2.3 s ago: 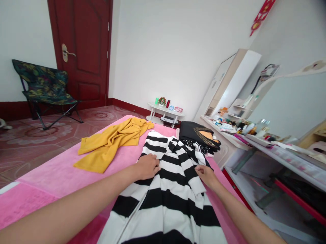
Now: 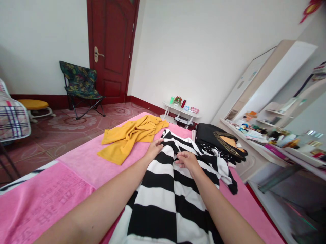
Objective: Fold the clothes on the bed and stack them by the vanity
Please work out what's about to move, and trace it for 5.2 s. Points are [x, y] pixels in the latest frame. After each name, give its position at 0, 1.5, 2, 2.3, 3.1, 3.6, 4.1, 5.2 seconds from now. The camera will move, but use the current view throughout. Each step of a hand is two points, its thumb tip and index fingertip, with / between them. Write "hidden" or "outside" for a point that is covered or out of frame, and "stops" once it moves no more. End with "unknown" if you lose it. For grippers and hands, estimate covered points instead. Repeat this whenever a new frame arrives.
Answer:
black and white striped top: [176, 186] [176, 189] [179, 187] [184, 192] [186, 195] [185, 186] [187, 187] [183, 191]
left hand: [164, 145]/[165, 140] [168, 166]/[171, 160] [161, 177]/[168, 173] [172, 191]/[177, 198] [178, 158]/[176, 148] [179, 161]/[177, 151] [179, 160]/[177, 151] [184, 162]/[184, 163]
right hand: [178, 156]/[178, 154] [178, 157]/[179, 152] [185, 160]/[183, 158] [170, 164]/[167, 155] [168, 179]/[163, 182] [234, 156]/[233, 153] unknown

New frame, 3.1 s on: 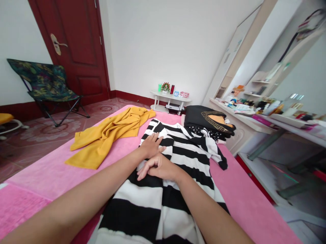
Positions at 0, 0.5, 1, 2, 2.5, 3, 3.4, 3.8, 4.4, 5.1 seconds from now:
black and white striped top: [173, 184] [175, 174] [176, 175] [170, 182] [166, 176] [157, 173] [157, 170] [159, 149] [158, 148] [156, 186]
left hand: [165, 147]/[163, 137] [165, 150]/[163, 140] [164, 150]/[163, 140] [167, 151]/[168, 151] [156, 136]/[157, 135] [147, 114]/[150, 115] [164, 134]/[165, 134] [176, 161]/[174, 160] [177, 160]/[175, 158] [175, 165]/[179, 158]
right hand: [148, 175]/[141, 180] [220, 134]/[220, 130] unknown

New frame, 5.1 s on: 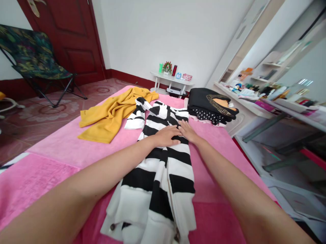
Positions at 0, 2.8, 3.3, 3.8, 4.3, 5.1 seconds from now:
black and white striped top: [162, 159] [167, 151] [167, 150] [168, 150] [167, 151] [162, 154]
left hand: [180, 142]/[184, 136] [178, 121]/[177, 113] [181, 133]/[178, 119] [183, 133]/[176, 120] [183, 135]/[174, 120] [138, 156]/[153, 146]
right hand: [179, 127]/[179, 121] [181, 127]/[179, 121] [185, 113]/[185, 113] [182, 113]/[185, 112] [173, 114]/[174, 112] [195, 163]/[188, 147]

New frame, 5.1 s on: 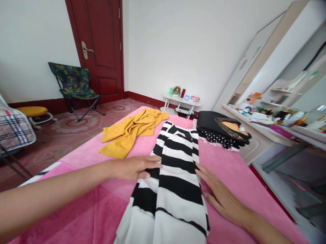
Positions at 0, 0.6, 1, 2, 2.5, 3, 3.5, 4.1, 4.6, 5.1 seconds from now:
black and white striped top: [172, 176] [180, 170] [180, 139] stops
left hand: [150, 176]/[164, 167] [159, 180]/[164, 182] [169, 125]/[166, 124] [173, 130]/[173, 125] [172, 119]/[169, 120] [169, 122]/[167, 121] [160, 148]/[155, 152] [153, 141]/[154, 141] [165, 133]/[159, 134] [171, 135]/[168, 131]
right hand: [207, 191]/[199, 171] [202, 202]/[192, 194] [198, 130]/[199, 132] [181, 147]/[183, 151] [182, 148]/[184, 153] stops

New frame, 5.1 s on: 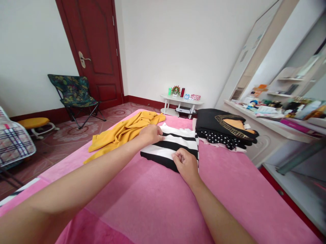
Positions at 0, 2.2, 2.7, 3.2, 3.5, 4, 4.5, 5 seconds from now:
black and white striped top: [172, 146] [167, 150] [169, 149] [174, 152] [176, 150] [186, 110] [172, 156] [173, 155]
left hand: [163, 139]/[161, 135] [159, 126]/[161, 126] [161, 130]/[158, 126] [160, 131]/[158, 128] [164, 131]/[157, 127] [167, 109]/[160, 94] [147, 144]/[157, 146] [177, 161]/[179, 148]

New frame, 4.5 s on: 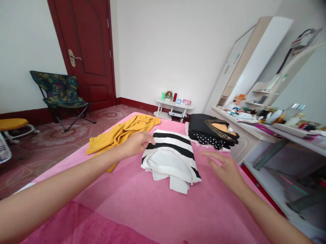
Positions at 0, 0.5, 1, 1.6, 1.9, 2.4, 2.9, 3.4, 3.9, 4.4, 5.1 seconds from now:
left hand: [149, 145]/[158, 147] [174, 161]/[175, 149] [178, 170]/[177, 152] [180, 183]/[181, 175] [178, 175]/[182, 171] [168, 190]/[182, 182] [172, 184]/[177, 184] [177, 180]/[178, 180] [179, 172]/[182, 167] [176, 170]/[176, 167] [179, 173]/[176, 168]
right hand: [209, 162]/[199, 156] [177, 156]/[178, 147] [183, 153]/[182, 149] [184, 154]/[182, 149] [184, 154]/[182, 149] [184, 154]/[182, 149] [184, 154]/[182, 149] [184, 154]/[182, 149] [184, 154]/[182, 149] [188, 182]/[186, 172] [193, 168]/[190, 167]

